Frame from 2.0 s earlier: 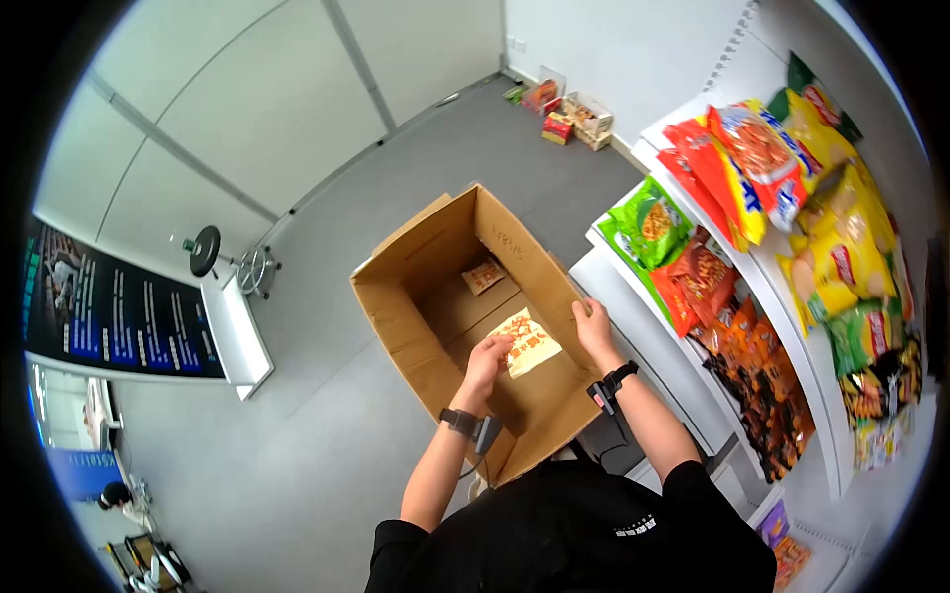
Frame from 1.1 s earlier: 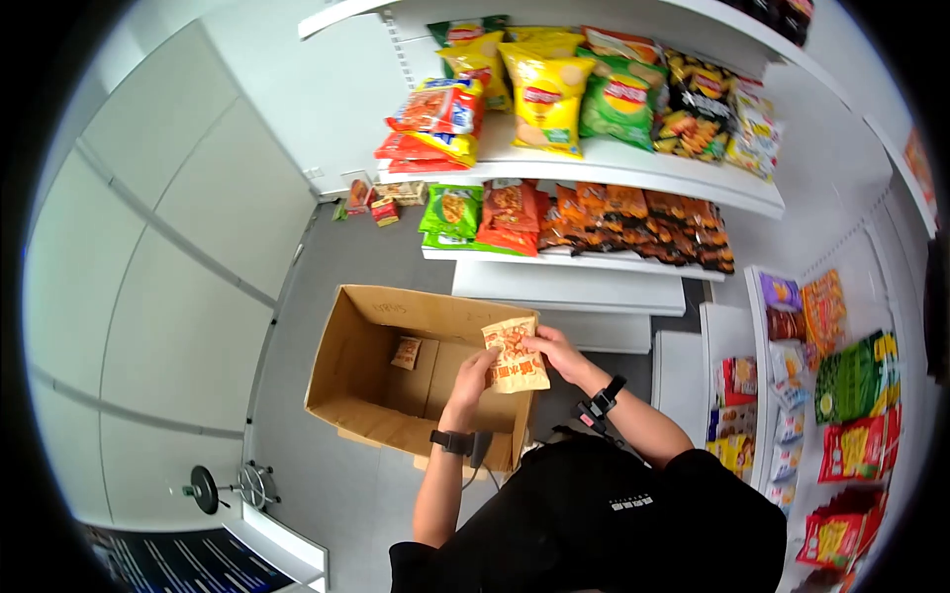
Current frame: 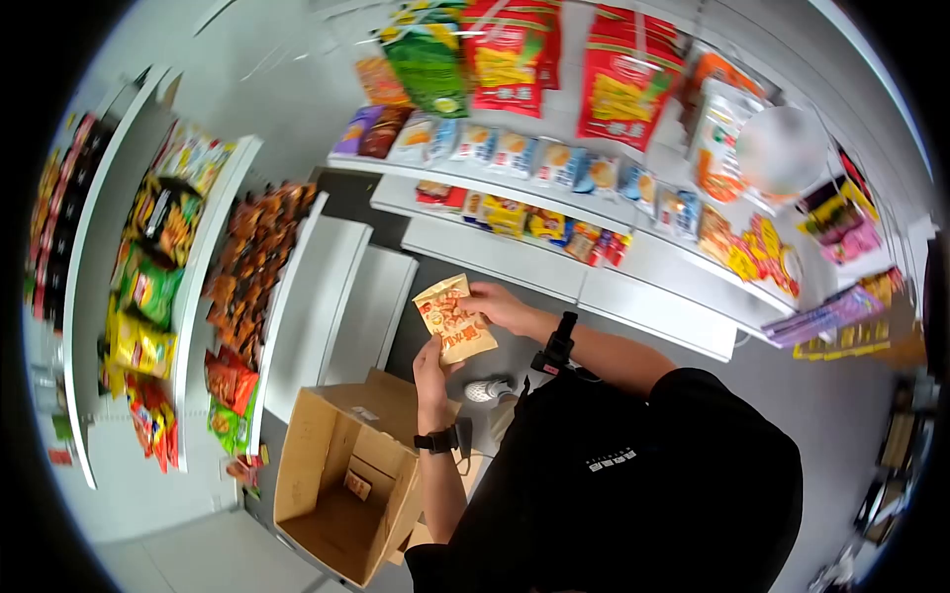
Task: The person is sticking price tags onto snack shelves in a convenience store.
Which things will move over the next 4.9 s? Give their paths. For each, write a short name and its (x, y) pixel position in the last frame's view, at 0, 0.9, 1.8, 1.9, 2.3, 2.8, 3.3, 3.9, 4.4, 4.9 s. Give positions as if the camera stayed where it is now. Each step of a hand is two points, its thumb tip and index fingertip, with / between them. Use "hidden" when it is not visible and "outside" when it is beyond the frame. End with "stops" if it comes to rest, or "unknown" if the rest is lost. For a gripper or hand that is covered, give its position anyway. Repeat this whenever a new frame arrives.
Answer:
beige and orange snack packet: (454, 319) (490, 365) (516, 359) (539, 353) (682, 295) (735, 236) (719, 231) stops
left hand: (435, 339)/(450, 335) (466, 375)/(480, 371) (499, 371)/(512, 369) (519, 364)/(531, 362) (609, 337)/(610, 331) (649, 335)/(645, 331) (639, 339)/(636, 334) (635, 334)/(631, 331) (617, 347)/(616, 343) (533, 369)/(539, 364)
right hand: (462, 303)/(456, 302) (500, 350)/(494, 345) (540, 381)/(533, 373) (560, 373)/(553, 364) (692, 322)/(686, 312) (740, 255)/(737, 250) (725, 245)/(720, 241) (745, 254)/(737, 262) (733, 264)/(736, 275) (681, 265)/(688, 276)

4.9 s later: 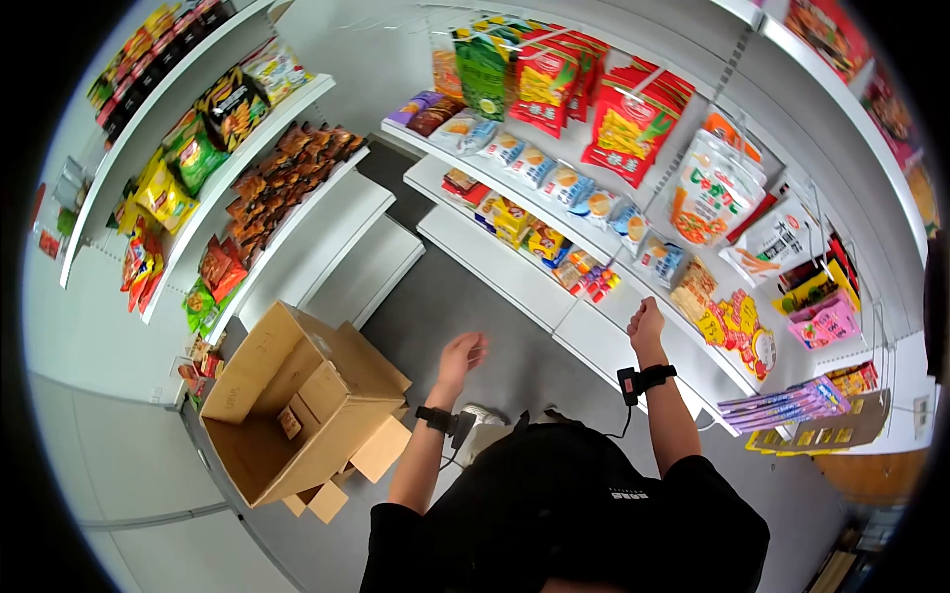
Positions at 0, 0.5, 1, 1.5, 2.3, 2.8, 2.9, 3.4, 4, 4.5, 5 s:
large open cardboard box: (297, 403) (297, 403) (297, 403) (297, 403) (297, 403) (297, 403) (297, 403) (297, 403) (297, 420) (288, 423) (284, 424)
left hand: (473, 336)/(482, 337) (383, 337)/(391, 336) (345, 326)/(353, 323) (324, 336)/(332, 331) (286, 370)/(292, 364) (274, 405)/(279, 400) (275, 413)/(280, 407) (270, 428)/(273, 424) (304, 422)/(309, 419) (300, 424)/(304, 421) (290, 430)/(292, 425)
right hand: (643, 298)/(646, 309) (547, 266)/(551, 277) (478, 224)/(485, 232) (400, 210)/(407, 213) (324, 231)/(330, 233) (288, 269)/(289, 277) (274, 278)/(276, 287) (226, 340)/(230, 339) (237, 361)/(235, 355) stops

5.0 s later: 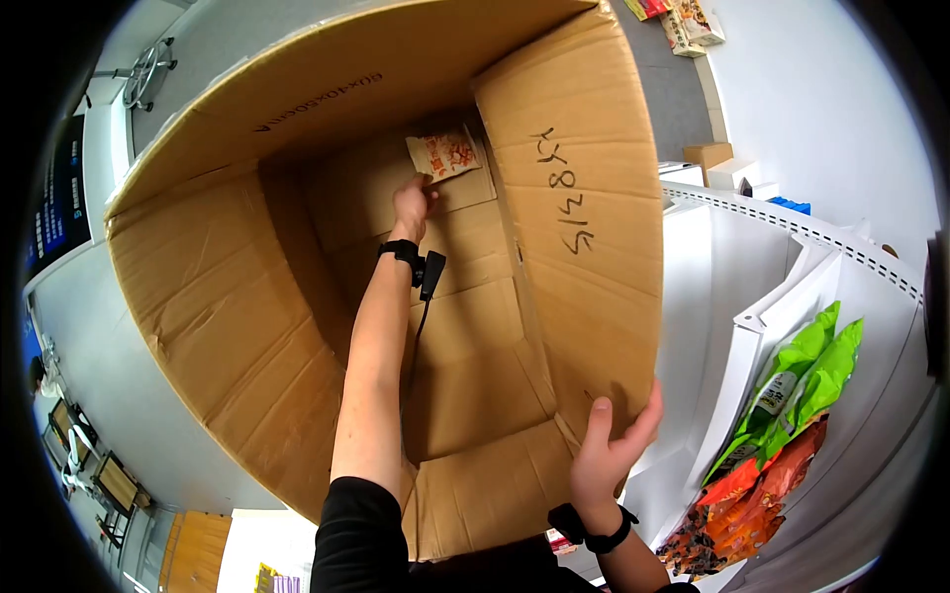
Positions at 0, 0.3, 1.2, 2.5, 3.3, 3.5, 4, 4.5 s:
beige and orange snack packet: (442, 154) (442, 194) (429, 544) outside outside outside outside outside
large open cardboard box: (408, 274) (407, 292) (411, 277) (395, 113) stops
left hand: (420, 174)/(432, 178) (429, 207)/(443, 212) (394, 582)/(425, 573) outside outside outside outside outside
right hand: (603, 406)/(648, 377) (604, 410)/(653, 382) (597, 529)/(608, 490) outside outside outside outside outside

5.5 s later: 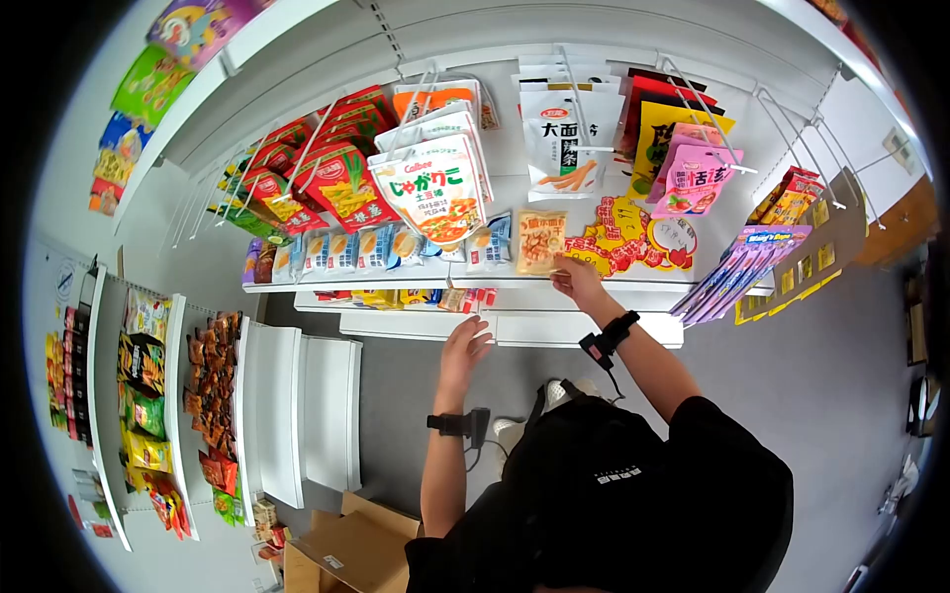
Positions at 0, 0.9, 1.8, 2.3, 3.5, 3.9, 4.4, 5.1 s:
yellow starburst 9.9 price tag: (588, 258) (588, 258) (588, 258) (590, 261) (619, 278) stops
left hand: (468, 326)/(476, 318) (472, 341)/(478, 333) (511, 377)/(517, 370) (548, 323)/(551, 320) (603, 293)/(605, 298) stops
right hand: (557, 258)/(551, 259) (569, 265)/(566, 272) (609, 272)/(604, 274) (621, 262)/(615, 268) (648, 277)/(644, 282) (649, 263)/(650, 274) (658, 240)/(658, 246) (673, 224)/(670, 231)

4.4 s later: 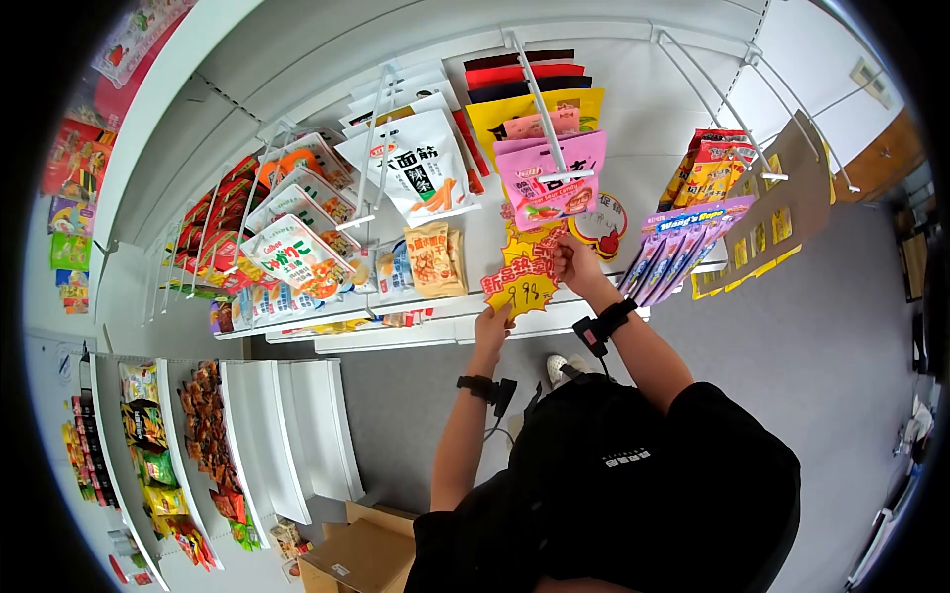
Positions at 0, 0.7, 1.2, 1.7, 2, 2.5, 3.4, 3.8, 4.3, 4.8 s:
yellow starburst 2.99 price tag: (534, 249) (537, 252) (540, 251) (513, 316) (496, 379) (510, 418) (627, 485) (551, 482) (589, 500) (598, 534)
yellow starburst 3.5 price tag: hidden hidden (563, 272) (546, 345) (529, 410) (541, 447) (639, 508) (653, 477) (656, 477) (632, 529)
left hand: (509, 305)/(510, 308) (513, 302)/(515, 306) (486, 311)/(485, 316) (473, 342)/(488, 344) (478, 389)/(487, 391) (494, 429)/(501, 430) (601, 489)/(606, 492) (530, 497)/(537, 503) (567, 504)/(562, 487) (607, 544)/(595, 527)
right hand: (560, 238)/(560, 245) (574, 218)/(570, 228) (585, 262)/(587, 270) (571, 334)/(565, 336) (557, 394)/(554, 402) (564, 427)/(558, 433) (667, 482)/(660, 483) (681, 467)/(676, 468) (682, 483)/(677, 473) (648, 521)/(639, 528)

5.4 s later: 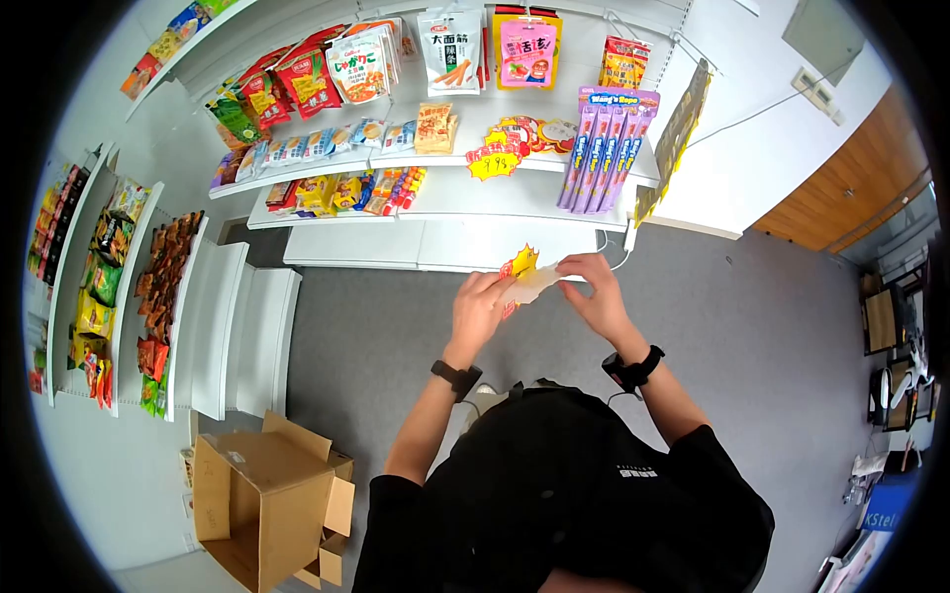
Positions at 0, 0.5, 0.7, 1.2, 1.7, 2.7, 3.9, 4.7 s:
yellow starburst 2.99 price tag: (518, 276) (503, 289) (503, 293) (495, 254) (508, 209) (497, 212) (413, 238) (358, 234)
yellow starburst 3.5 price tag: (534, 283) (520, 285) (529, 278) (580, 126) outside outside stops
left hand: (502, 296)/(512, 279) (489, 298)/(492, 286) (494, 293)/(493, 284) (487, 254)/(485, 246) (496, 213)/(493, 205) (490, 220)/(484, 212) (394, 246)/(395, 236) (350, 260)/(355, 258)
right hand: (566, 287)/(563, 269) (544, 287)/(540, 272) (536, 285)/(532, 274) (613, 124)/(618, 119) outside outside (457, 157)/(456, 144) (372, 220)/(372, 223)

